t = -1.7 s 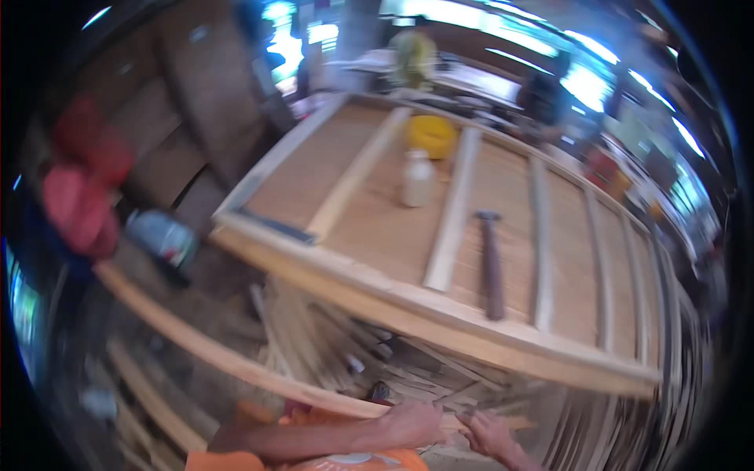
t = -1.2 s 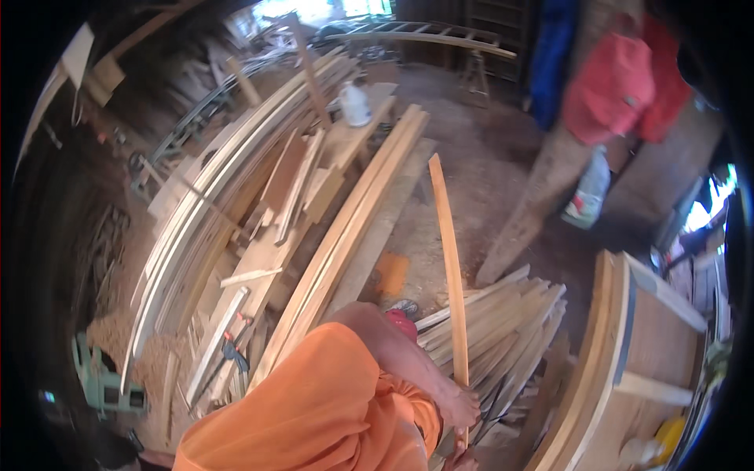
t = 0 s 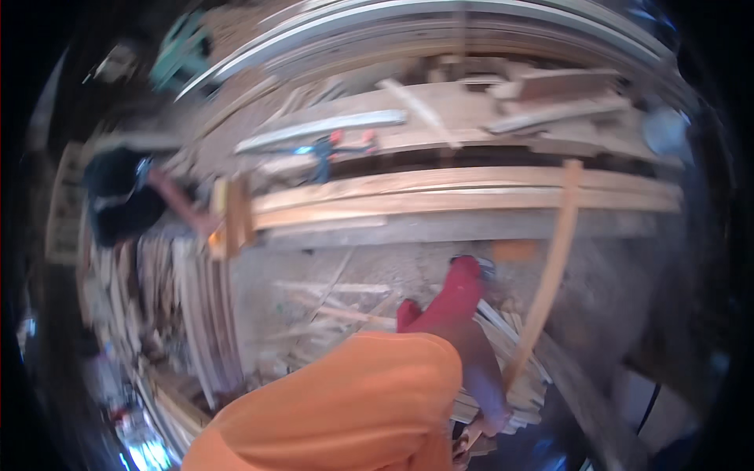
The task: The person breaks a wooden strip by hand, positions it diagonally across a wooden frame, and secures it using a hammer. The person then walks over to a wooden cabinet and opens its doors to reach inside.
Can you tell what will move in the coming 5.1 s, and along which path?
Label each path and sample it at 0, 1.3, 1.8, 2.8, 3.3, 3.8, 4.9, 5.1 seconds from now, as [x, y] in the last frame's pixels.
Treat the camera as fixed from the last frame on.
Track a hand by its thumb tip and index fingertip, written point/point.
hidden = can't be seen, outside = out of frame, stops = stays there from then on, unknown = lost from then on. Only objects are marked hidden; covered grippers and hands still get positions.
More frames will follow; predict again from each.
long wooden strip: [544, 300] [583, 301] [582, 290] [610, 250] [621, 336] [584, 386] outside outside
short broken wood piece: hidden hidden hidden [498, 391] [524, 391] hidden hidden [452, 392]
left hand: [493, 415]/[500, 402] [567, 339]/[568, 325] [575, 329]/[574, 312] [592, 325]/[589, 304] [597, 367]/[605, 342] [552, 407]/[564, 386] outside outside
right hand: [466, 431]/[472, 428] [522, 405]/[513, 414] [539, 396]/[523, 404] [521, 411]/[510, 410] [512, 415]/[510, 412] outside outside outside

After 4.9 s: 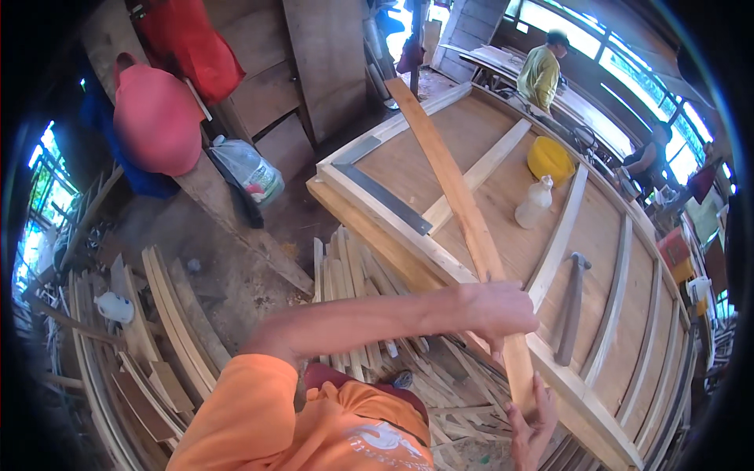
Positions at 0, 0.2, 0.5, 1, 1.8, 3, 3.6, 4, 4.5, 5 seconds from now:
long wooden strip: [474, 230] [487, 151] [575, 199] [455, 202] [457, 210] [456, 196] [459, 203] [465, 209] [456, 201] [455, 207]
left hand: [496, 350]/[509, 325] [602, 226]/[611, 221] [612, 1]/outside [379, 102]/[365, 106] [437, 170]/[430, 161] [442, 166]/[436, 154] [438, 168]/[433, 154] [441, 172]/[436, 158] [444, 178]/[439, 163] [441, 171]/[435, 159]
right hand: [512, 407]/[538, 376] [660, 398]/[699, 386] [438, 315]/[524, 260] [456, 258]/[472, 230] [475, 311]/[488, 284] [451, 289]/[469, 270] [458, 293]/[472, 278] [468, 297]/[483, 286] [477, 300]/[490, 288] [499, 289]/[503, 283]

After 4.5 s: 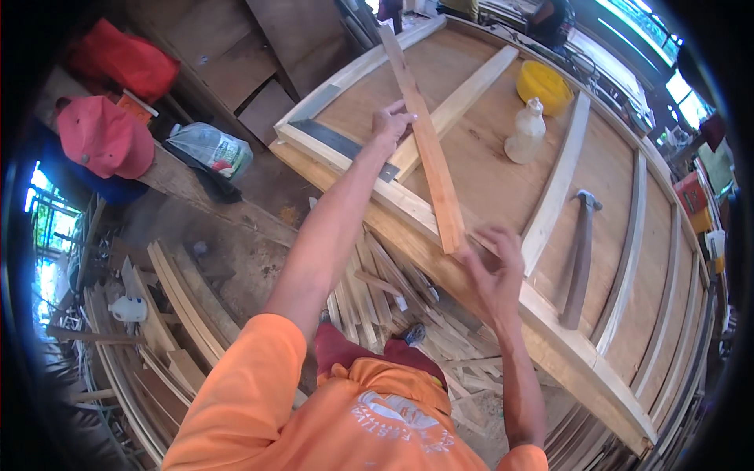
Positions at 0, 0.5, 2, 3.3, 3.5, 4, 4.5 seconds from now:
left hand: [415, 113]/[409, 98] [410, 105]/[404, 94] [349, 75]/[352, 60] [534, 83]/[535, 83] [543, 73]/[544, 71] [551, 64]/[547, 66] [545, 64]/[546, 62]
right hand: [457, 250]/[472, 235] [485, 236]/[489, 228] [488, 241]/[494, 222] [559, 268]/[592, 258] [559, 270]/[590, 259] [557, 269]/[590, 256] [554, 283]/[587, 266]

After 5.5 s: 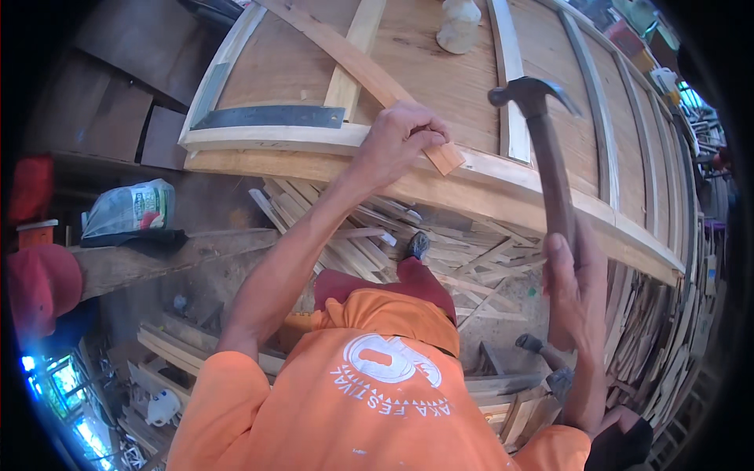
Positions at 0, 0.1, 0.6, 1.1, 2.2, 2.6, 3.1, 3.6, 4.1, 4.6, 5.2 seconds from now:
long wooden strip: [368, 73] [371, 74] [368, 74] [366, 74] [367, 74] [354, 54] [339, 77] [340, 80] [357, 67] [360, 60] [360, 60]
claw hammer: [554, 188] [536, 192] [515, 204] [514, 187] [517, 179] [594, 159] [580, 143] [574, 122] [579, 133] [575, 138] [572, 137]
left hand: [441, 137]/[444, 134] [442, 136]/[444, 133] [441, 139]/[442, 132] [440, 141]/[441, 132] [438, 146]/[437, 139] [429, 66]/[412, 47] [330, 13]/[305, 20] [305, 28]/[296, 31] [318, 38]/[309, 37] [314, 113]/[309, 110] [319, 111]/[314, 109]
right hand: [561, 231]/[557, 207] [545, 252]/[556, 203] [531, 261]/[536, 195] [539, 254]/[539, 189] [547, 242]/[544, 176] [607, 225]/[618, 178] [611, 186]/[595, 156] [604, 164]/[590, 135] [604, 170]/[593, 145] [603, 179]/[594, 152] [602, 180]/[592, 154]

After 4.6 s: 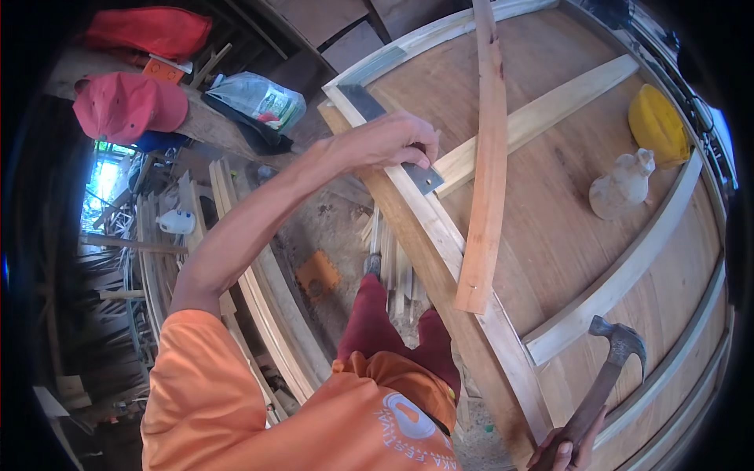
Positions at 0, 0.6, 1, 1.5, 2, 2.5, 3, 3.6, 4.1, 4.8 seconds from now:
long wooden strip: [491, 153] [491, 153] [491, 153] [497, 166] [494, 187] [498, 190] [502, 194] [497, 192] [503, 196] [494, 196]
claw hammer: [601, 386] [596, 384] [575, 403] [543, 382] [538, 381] [518, 361] [515, 368] [530, 363] [611, 390] [492, 352]
left hand: [428, 163]/[427, 157] [431, 167]/[431, 160] [442, 150]/[453, 131] [517, 88]/[467, 74] [532, 117]/[493, 87] [519, 113]/[489, 80] [521, 117]/[495, 83] [518, 116]/[493, 81] [520, 117]/[492, 85] [518, 113]/[483, 75]
right hand: [566, 443]/[602, 411] [561, 444]/[595, 412] [546, 453]/[583, 416] [517, 440]/[555, 399] [511, 442]/[549, 404] [498, 425]/[526, 385] [506, 432]/[535, 390] [498, 429]/[524, 387] [503, 446]/[548, 422] [495, 426]/[515, 387]

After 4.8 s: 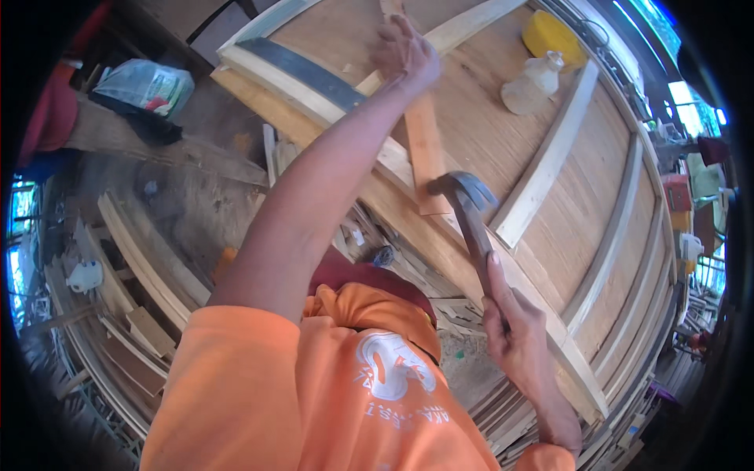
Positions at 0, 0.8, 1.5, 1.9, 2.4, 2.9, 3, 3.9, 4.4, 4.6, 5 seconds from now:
long wooden strip: [419, 108] [446, 71] [446, 71] [446, 71] [446, 71] [446, 71] [446, 71] [412, 46] stops
claw hammer: [477, 241] [578, 302] [570, 300] [571, 299] [577, 297] [584, 296] [590, 302] [547, 54] outside outside outside
left hand: [423, 39]/[388, 10] [552, 11]/[543, 1] [548, 40]/[547, 36] [565, 28]/[560, 27] [559, 27]/[562, 22] [554, 4]/[556, 6] [548, 1]/[550, 3] outside outside stops
right hand: [512, 311]/[516, 262] [563, 308]/[554, 303] [552, 306]/[541, 307] [553, 306]/[540, 305] [558, 305]/[544, 308] [561, 304]/[546, 306] [567, 312]/[552, 312] [539, 76]/[537, 106] outside outside outside

